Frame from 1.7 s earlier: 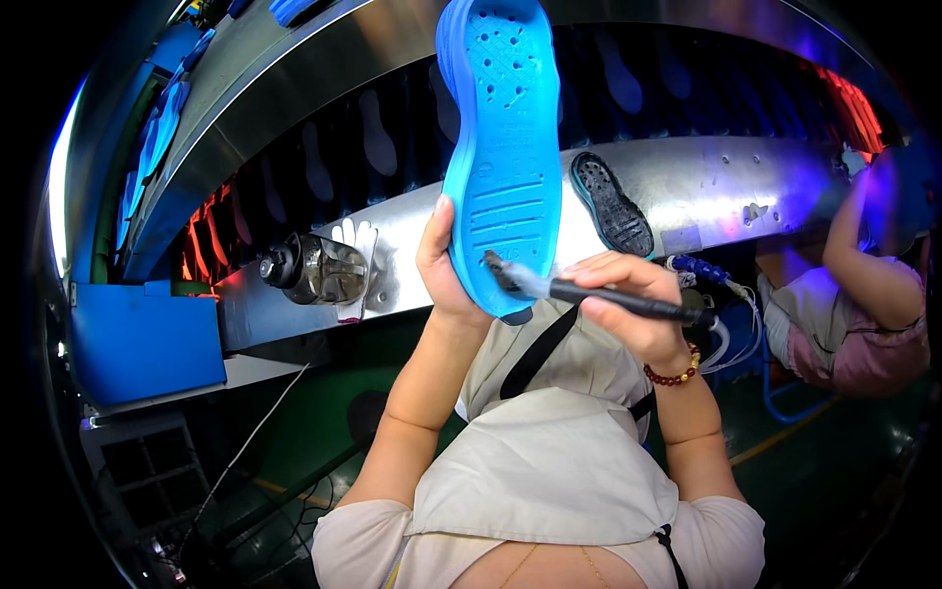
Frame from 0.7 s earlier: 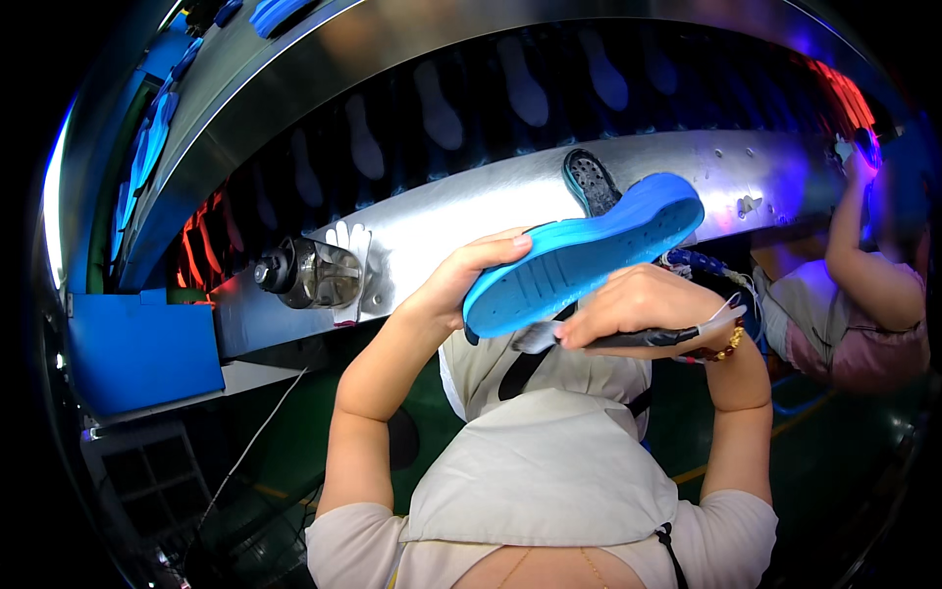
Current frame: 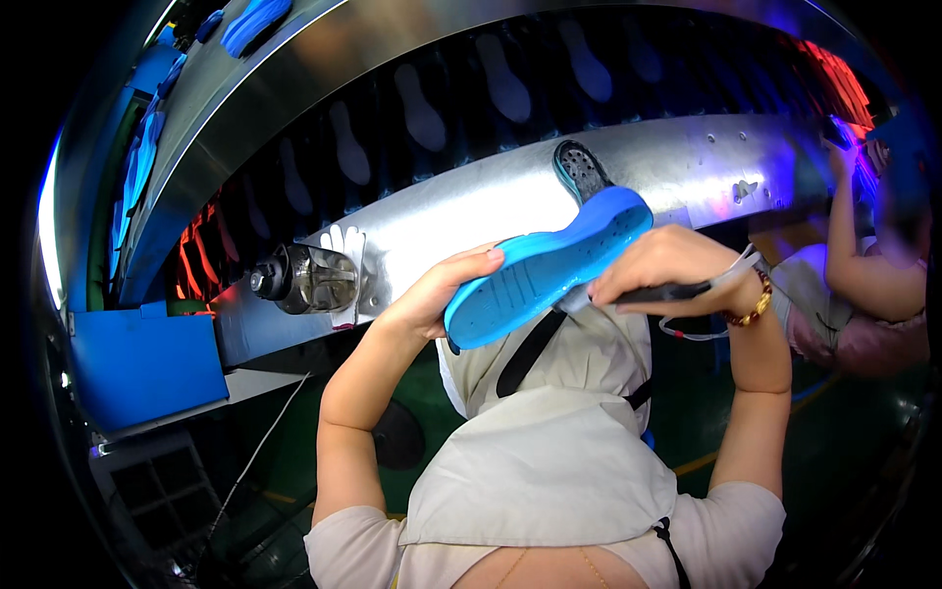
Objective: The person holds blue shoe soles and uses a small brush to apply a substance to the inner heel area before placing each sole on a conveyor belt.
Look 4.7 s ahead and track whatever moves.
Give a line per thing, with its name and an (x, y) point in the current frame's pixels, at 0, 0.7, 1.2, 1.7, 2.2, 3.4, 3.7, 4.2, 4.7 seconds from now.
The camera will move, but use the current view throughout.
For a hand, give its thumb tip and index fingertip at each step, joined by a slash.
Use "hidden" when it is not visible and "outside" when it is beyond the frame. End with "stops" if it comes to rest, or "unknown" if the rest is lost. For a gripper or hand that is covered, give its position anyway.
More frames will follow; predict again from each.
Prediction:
black-handled glue brush: (640, 294) (638, 173) (601, 232) (597, 250) (626, 221) (603, 223) (600, 257) (604, 282) (615, 256)
blue shoe sole: (551, 268) (533, 221) (205, 91) (176, 92) stops
blue shoe sole: (256, 25) (256, 25) (256, 25) (260, 5) (265, 126) (519, 241) (521, 237) (466, 203) (453, 186)
left hand: (506, 251)/(524, 247) (474, 216)/(517, 217) (160, 161)/(201, 89) (263, 19)/(246, 31) (254, 238)/(297, 166) (443, 215)/(531, 201) (435, 212)/(522, 186) (380, 210)/(492, 161) (357, 197)/(465, 140)
right hand: (626, 311)/(609, 301) (634, 176)/(628, 162) (599, 239)/(589, 222) (589, 265)/(585, 237) (619, 221)/(615, 201) (585, 235)/(578, 216) (583, 284)/(570, 258) (586, 300)/(572, 279) (609, 275)/(600, 251)

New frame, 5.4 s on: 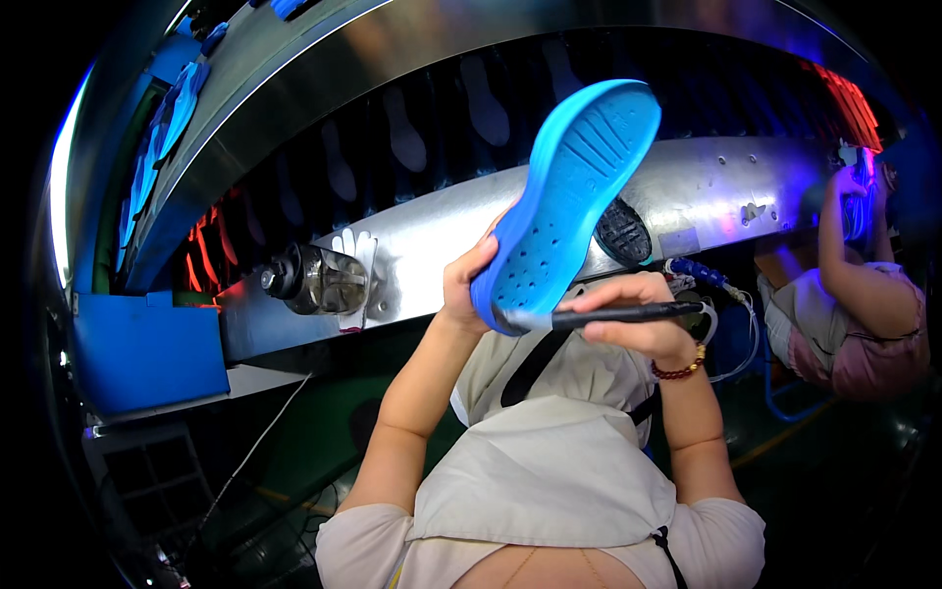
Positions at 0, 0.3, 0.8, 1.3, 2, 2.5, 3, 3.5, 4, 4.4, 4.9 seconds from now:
black-handled glue brush: (601, 315) (605, 325) (656, 318) (648, 301) (603, 372) (622, 290) (620, 286) (610, 306) (597, 315) (605, 302) (645, 339)
blue shoe sole: (564, 203) (582, 246) (560, 288) (535, 269) (503, 252) (494, 244) (483, 210) (521, 172) (526, 160) (537, 159) (597, 273)
left hand: (489, 234)/(529, 205) (519, 249)/(564, 227) (514, 268)/(549, 266) (442, 248)/(499, 244) (433, 215)/(510, 198) (403, 207)/(495, 173) (401, 190)/(480, 161) (459, 218)/(516, 189) (455, 203)/(513, 181) (457, 185)/(523, 170) (545, 243)/(580, 254)
right hand: (586, 331)/(575, 307) (591, 347)/(576, 330) (636, 344)/(619, 331) (635, 322)/(624, 304) (584, 366)/(575, 354) (608, 313)/(599, 298) (620, 296)/(607, 279) (602, 316)/(597, 294) (595, 329)/(584, 310) (593, 318)/(585, 299) (634, 357)/(616, 348)

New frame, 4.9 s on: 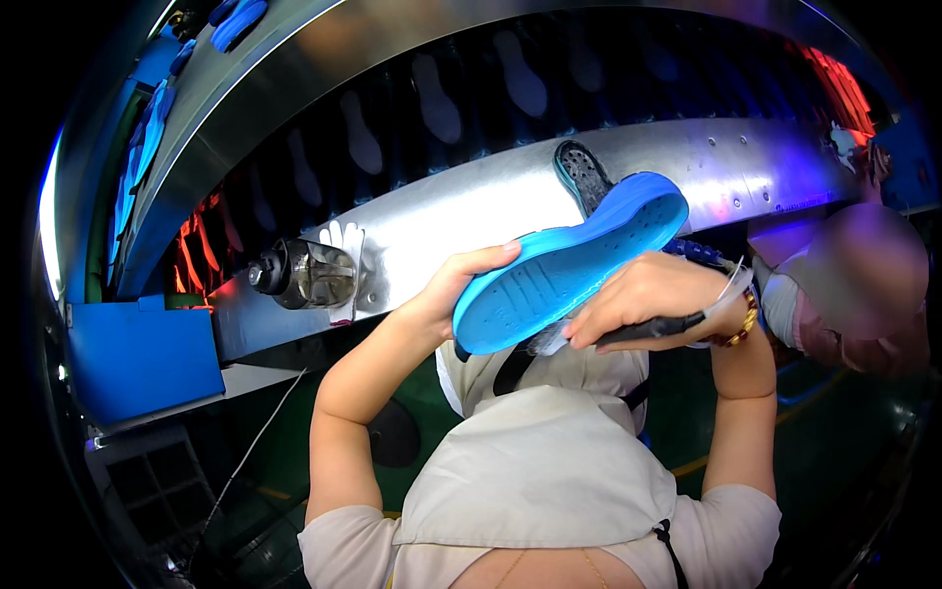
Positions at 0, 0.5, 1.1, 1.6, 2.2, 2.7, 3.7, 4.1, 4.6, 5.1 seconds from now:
black-handled glue brush: (618, 333) (633, 292) (622, 188) (642, 237) (645, 228) (664, 224) (693, 230) (710, 229) (671, 231) (627, 222)
blue shoe sole: (571, 265) (556, 277) (528, 212) (164, 55) (187, 77) stops
blue shoe sole: (238, 24) (238, 24) (238, 24) (238, 24) (238, 24) (238, 24) outside (310, 125) (578, 225) (593, 233)
left hand: (516, 238)/(555, 245) (522, 261)/(536, 268) (474, 209)/(519, 208) (144, 139)/(170, 78) (265, 8)/(249, 20) (265, 18)/(263, 26) (239, 44)/(243, 40) (313, 206)/(336, 158) (494, 210)/(578, 199) (523, 210)/(590, 196)
right hand: (608, 351)/(589, 342) (627, 310)/(609, 298) (609, 188)/(605, 185) (643, 231)/(634, 223) (642, 218)/(629, 213) (662, 218)/(649, 211) (694, 220)/(681, 215) (707, 224)/(693, 206) (663, 238)/(648, 215) (606, 213)/(602, 193)

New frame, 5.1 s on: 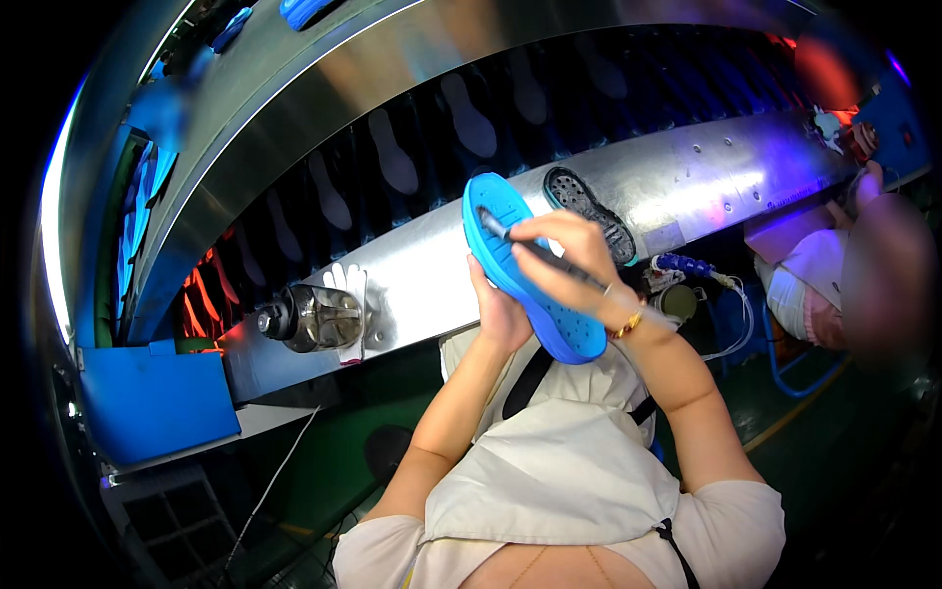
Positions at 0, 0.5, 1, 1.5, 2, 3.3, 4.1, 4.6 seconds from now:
black-handled glue brush: (552, 258) (580, 242) (587, 322) (584, 332) (569, 333) (626, 329) (568, 314) (600, 342)
blue shoe sole: (530, 271) (525, 278) (483, 259) (434, 239) (507, 208) (504, 290) (497, 290) (450, 265)
left hand: (464, 257)/(527, 236) (443, 257)/(530, 235) (408, 257)/(505, 226) (354, 259)/(441, 196) (440, 263)/(500, 234) (402, 265)/(451, 265) (411, 247)/(498, 219) (348, 241)/(445, 195)
right hand: (531, 252)/(526, 234) (562, 266)/(550, 245) (572, 337)/(555, 320) (578, 346)/(565, 329) (561, 345)/(550, 320) (617, 351)/(598, 334) (559, 330)/(549, 312) (587, 361)/(570, 345)

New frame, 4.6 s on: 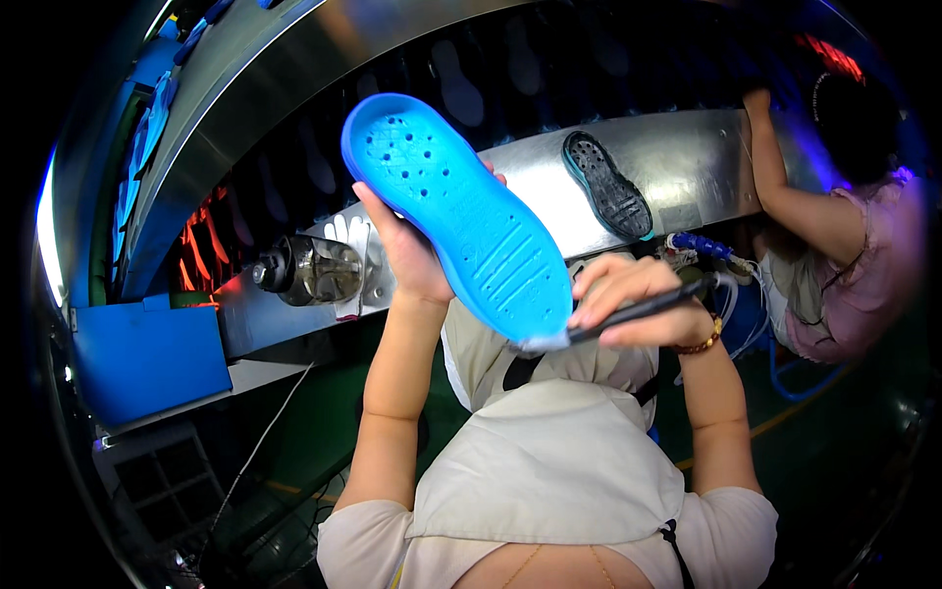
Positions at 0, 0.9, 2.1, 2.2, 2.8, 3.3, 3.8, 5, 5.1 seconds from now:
black-handled glue brush: (615, 317) (593, 287) (638, 317) (633, 304) (637, 177) (630, 235) (634, 232) (595, 210) (593, 192)
blue shoe sole: (459, 221) (501, 153) (569, 260) (569, 259) (534, 209) (161, 50) (183, 72) stops
blue shoe sole: hidden hidden outside outside outside outside outside (523, 241) (537, 246)
left hand: (349, 191)/(459, 146) (426, 203)/(487, 165) (514, 235)/(538, 247) (519, 238)/(538, 247) (468, 208)/(514, 201) (157, 118)/(186, 68) (287, 6)/outside (447, 224)/(545, 219) (467, 225)/(562, 223)
right hand: (600, 335)/(583, 316) (574, 314)/(570, 286) (626, 324)/(602, 324) (625, 308)/(604, 301) (629, 180)/(623, 166) (638, 227)/(621, 221) (631, 241)/(625, 215) (594, 211)/(582, 195) (583, 195)/(574, 180)

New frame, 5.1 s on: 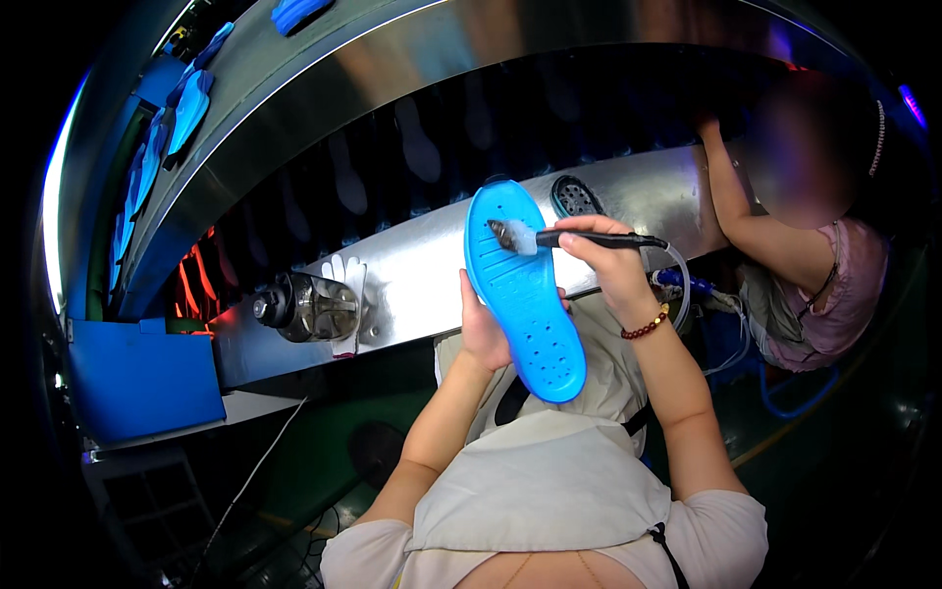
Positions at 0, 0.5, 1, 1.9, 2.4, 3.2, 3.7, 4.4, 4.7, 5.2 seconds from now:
black-handled glue brush: (574, 237) (572, 356) (583, 288) (597, 312) (604, 337) (617, 327) (625, 287) (574, 302) (600, 335) (587, 355)
blue shoe sole: (523, 290) (485, 273) (508, 282) (447, 237) (545, 237) (548, 301) (520, 284) (507, 278) (483, 272) (464, 256)
left hand: (456, 271)/(547, 266) (423, 263)/(501, 245) (429, 269)/(512, 241) (369, 242)/(464, 196) (472, 273)/(524, 249) (492, 285)/(527, 285) (424, 280)/(473, 273) (442, 240)/(517, 226) (409, 239)/(490, 211) (379, 233)/(462, 195)
right hand: (564, 240)/(556, 226) (560, 350)/(549, 337) (569, 315)/(557, 296) (599, 336)/(586, 319) (592, 354)/(577, 334) (610, 340)/(591, 330) (622, 318)/(610, 298) (560, 310)/(552, 295) (584, 349)/(572, 335) (583, 359)/(569, 343)

